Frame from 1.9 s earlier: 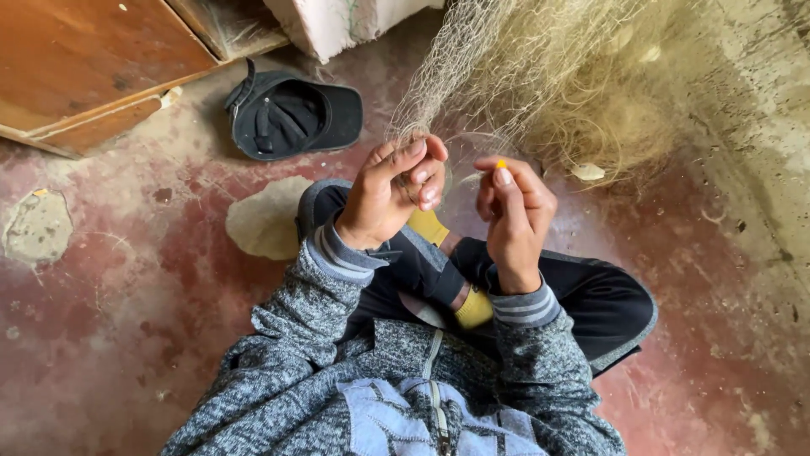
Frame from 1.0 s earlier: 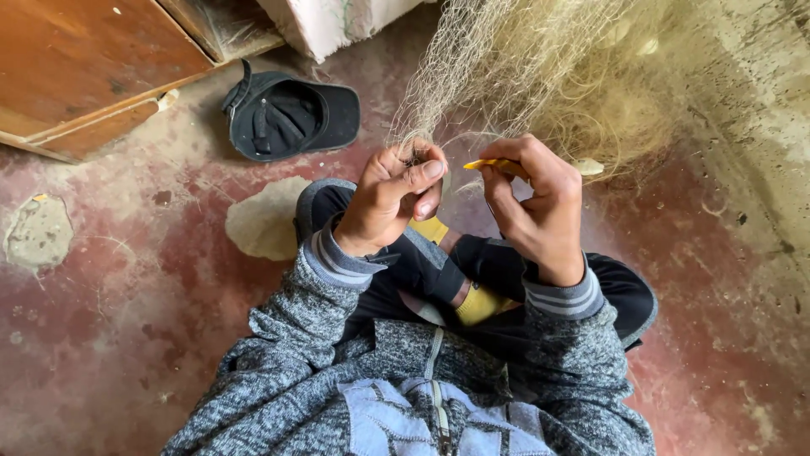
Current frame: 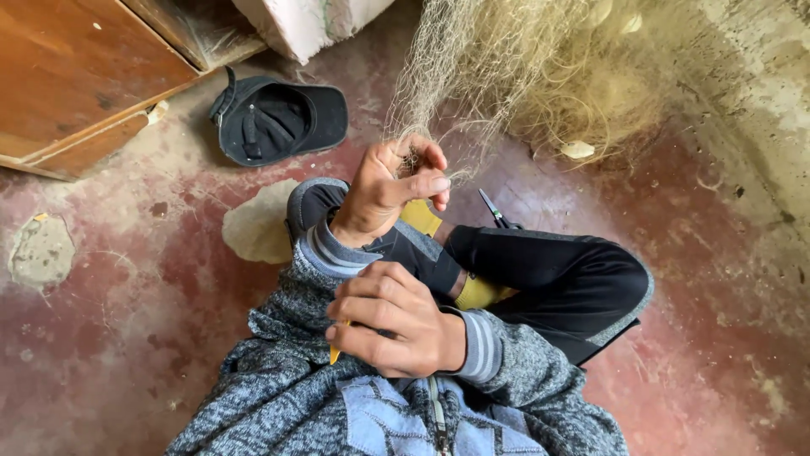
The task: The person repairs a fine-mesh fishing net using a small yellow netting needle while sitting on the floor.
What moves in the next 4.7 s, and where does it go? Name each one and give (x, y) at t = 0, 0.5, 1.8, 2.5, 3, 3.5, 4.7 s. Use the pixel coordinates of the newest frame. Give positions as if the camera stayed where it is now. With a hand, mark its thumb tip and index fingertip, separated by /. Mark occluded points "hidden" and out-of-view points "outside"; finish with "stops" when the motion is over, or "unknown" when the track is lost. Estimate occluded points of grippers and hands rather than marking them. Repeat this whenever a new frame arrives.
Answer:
yellow netting needle: (338, 342) (496, 179) (457, 277) (557, 298) (480, 198) (484, 190) (488, 199)
fine-mesh fishing net: (509, 61) (508, 64) (501, 77) (490, 81) (493, 74) (495, 68) (509, 73)
left hand: (445, 180)/(441, 168) (448, 186)/(447, 178) (413, 169)/(418, 179) (411, 175)/(414, 176) (403, 178)/(417, 181) (396, 159)/(404, 160) (416, 164)/(418, 178)
right hand: (366, 350)/(331, 332) (492, 172)/(498, 144) (447, 279)/(440, 263) (537, 296)/(528, 284) (461, 202)/(443, 169) (455, 189)/(447, 182) (467, 187)/(461, 178)

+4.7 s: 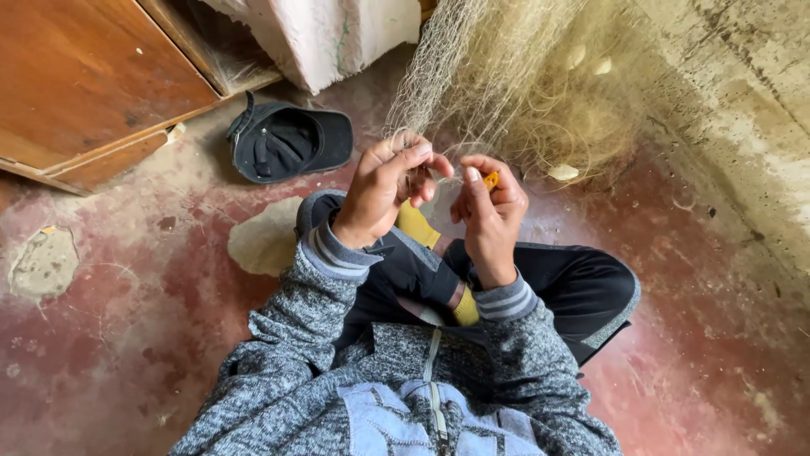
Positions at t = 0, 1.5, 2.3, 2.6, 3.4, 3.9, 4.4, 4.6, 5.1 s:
yellow netting needle: (490, 181) (500, 172) (490, 179) (490, 190) (593, 233) (697, 278) (625, 167) (592, 119) (583, 65)
fine-mesh fishing net: (506, 71) (503, 84) (508, 87) (501, 88) (488, 91) (508, 96) (492, 83) (450, 82) (460, 84)
left hand: (428, 147)/(430, 160) (429, 166)/(436, 177) (425, 174)/(430, 186) (425, 178)/(416, 175) (400, 159)/(392, 155) (451, 192)/(438, 158) (428, 162)/(433, 141) (439, 168)/(428, 121) (426, 144)/(428, 147)
right hand: (472, 170)/(465, 164) (474, 168)/(469, 170) (466, 178)/(458, 176) (467, 186)/(458, 178) (594, 224)/(585, 220) (707, 283)/(688, 283) (631, 159)/(602, 138) (572, 121)/(535, 115) (557, 71)/(526, 50)

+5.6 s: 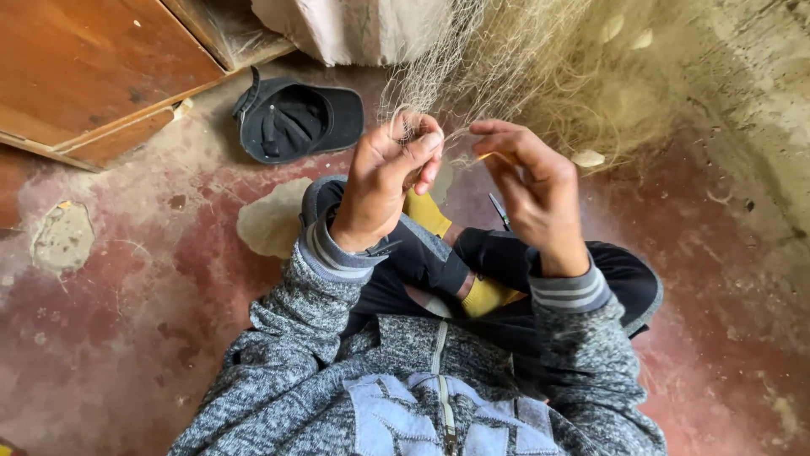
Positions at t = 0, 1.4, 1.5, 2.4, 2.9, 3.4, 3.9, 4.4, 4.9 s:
yellow netting needle: (491, 156) (443, 166) (439, 176) (679, 207) (573, 234) (521, 329) (538, 304) (535, 292) (511, 455)
fine-mesh fishing net: (519, 63) (531, 62) (533, 64) (519, 71) (522, 77) (529, 79) (531, 81) (518, 82) (510, 78)
left hand: (433, 139)/(442, 135) (450, 144)/(457, 139) (450, 144)/(455, 139) (432, 142)/(435, 138) (445, 145)/(461, 135) (451, 138)/(461, 141) (447, 142)/(460, 146) (426, 141)/(440, 147) (414, 146)/(429, 146)
right hand: (489, 155)/(476, 150) (455, 164)/(451, 145) (455, 164)/(447, 158) (681, 210)/(686, 199) (532, 225)/(524, 219) (495, 309)/(470, 305) (506, 286)/(485, 282) (519, 293)/(515, 262) (474, 415)/(456, 401)

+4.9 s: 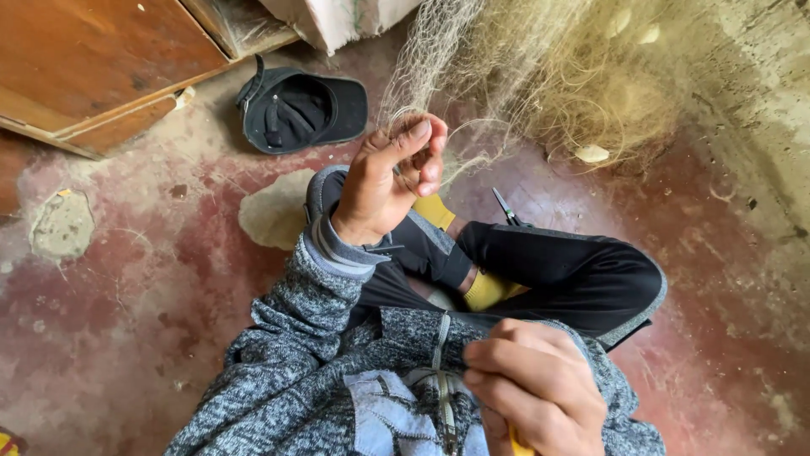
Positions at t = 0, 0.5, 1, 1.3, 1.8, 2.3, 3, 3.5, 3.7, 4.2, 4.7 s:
yellow netting needle: (519, 442) (542, 419) (560, 402) stops
fine-mesh fishing net: (526, 63) (479, 36) (490, 18) (500, 17) (487, 11) (482, 16) (485, 12) (476, 14) (470, 11) (503, 27) (507, 34)
black-handled scissors: (510, 213) (510, 213) (510, 213) (500, 196) (492, 191) (485, 214) (531, 207) (487, 199) (525, 218) (537, 166) (618, 146)
left hand: (427, 132)/(441, 132) (379, 123)/(390, 135) (371, 94)/(384, 102) (376, 91)/(386, 99) (374, 94)/(381, 106) (377, 102)/(383, 114) (388, 106)/(378, 114) (376, 122)/(371, 125) (375, 115)/(372, 122) (384, 116)/(382, 129) (377, 126)/(382, 138)
right hand: (489, 396)/(469, 383) (466, 326)/(464, 318) (629, 237)/(630, 189) (496, 206)/(510, 207) (496, 197)/(503, 196) (490, 212)/(493, 216) (542, 227)/(537, 211) (509, 231)/(503, 183) (521, 245)/(517, 215) (511, 197)/(546, 143) (585, 176)/(632, 122)

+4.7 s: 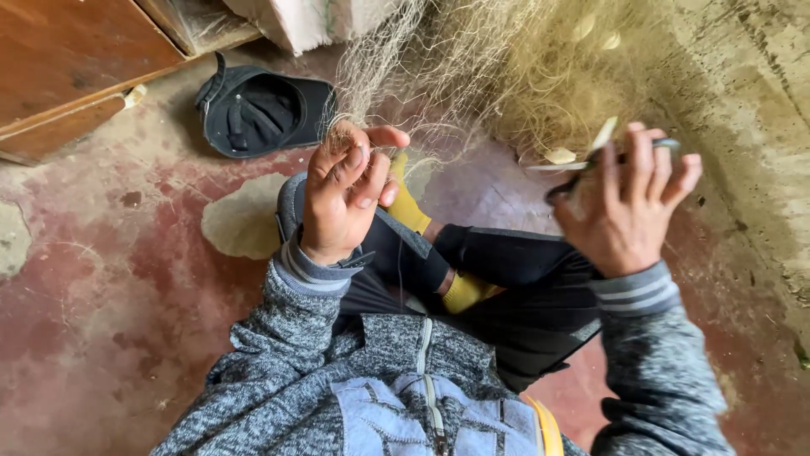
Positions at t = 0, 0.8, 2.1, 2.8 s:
fine-mesh fishing net: (494, 61) (506, 71) (517, 64) (500, 74)
black-handled scissors: (592, 162) hidden (577, 348) (601, 316)
left hand: (359, 152)/(364, 163) (382, 153)/(382, 169) (436, 122)/(448, 110) (412, 126)/(431, 129)
right hand: (561, 190)/(606, 140) (689, 230)/(690, 228) (602, 335)/(608, 326) (567, 334)/(601, 299)

